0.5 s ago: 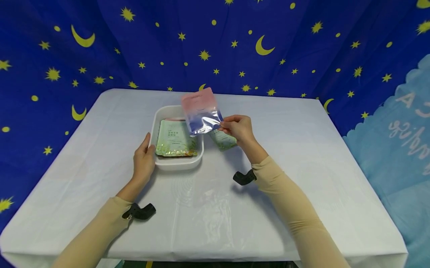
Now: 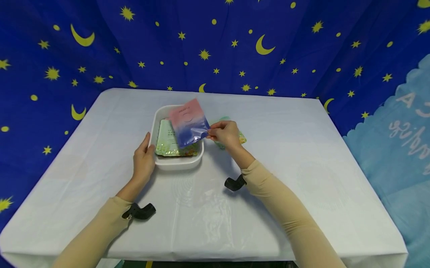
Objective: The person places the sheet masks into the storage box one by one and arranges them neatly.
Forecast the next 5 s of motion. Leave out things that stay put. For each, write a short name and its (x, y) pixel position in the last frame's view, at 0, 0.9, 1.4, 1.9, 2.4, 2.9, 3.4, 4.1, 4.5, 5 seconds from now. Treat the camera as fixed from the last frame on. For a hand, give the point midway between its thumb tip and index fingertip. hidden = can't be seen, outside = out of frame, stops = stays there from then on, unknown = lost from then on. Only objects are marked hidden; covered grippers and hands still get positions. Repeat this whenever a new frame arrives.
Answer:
pink and blue sheet mask packet: (189, 123) (183, 128) (179, 137) stops
green floral sheet mask packet: (224, 132) (224, 132) (224, 132) (224, 132) (224, 132) (224, 132) (225, 133) (226, 132) (227, 129) (235, 116)
right hand: (207, 129) (197, 131) (198, 134) (214, 123) (236, 124) (237, 135) (238, 138) (241, 136) (242, 132) (248, 121)

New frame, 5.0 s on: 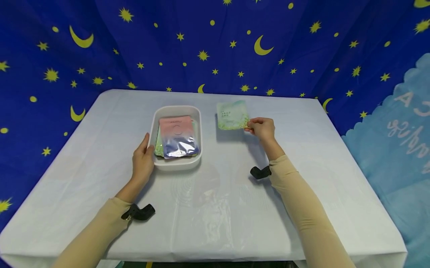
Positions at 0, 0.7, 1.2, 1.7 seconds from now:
green floral sheet mask packet: (232, 115) (217, 106) (190, 112) (179, 123)
right hand: (247, 122) (233, 114) (207, 117) (194, 125)

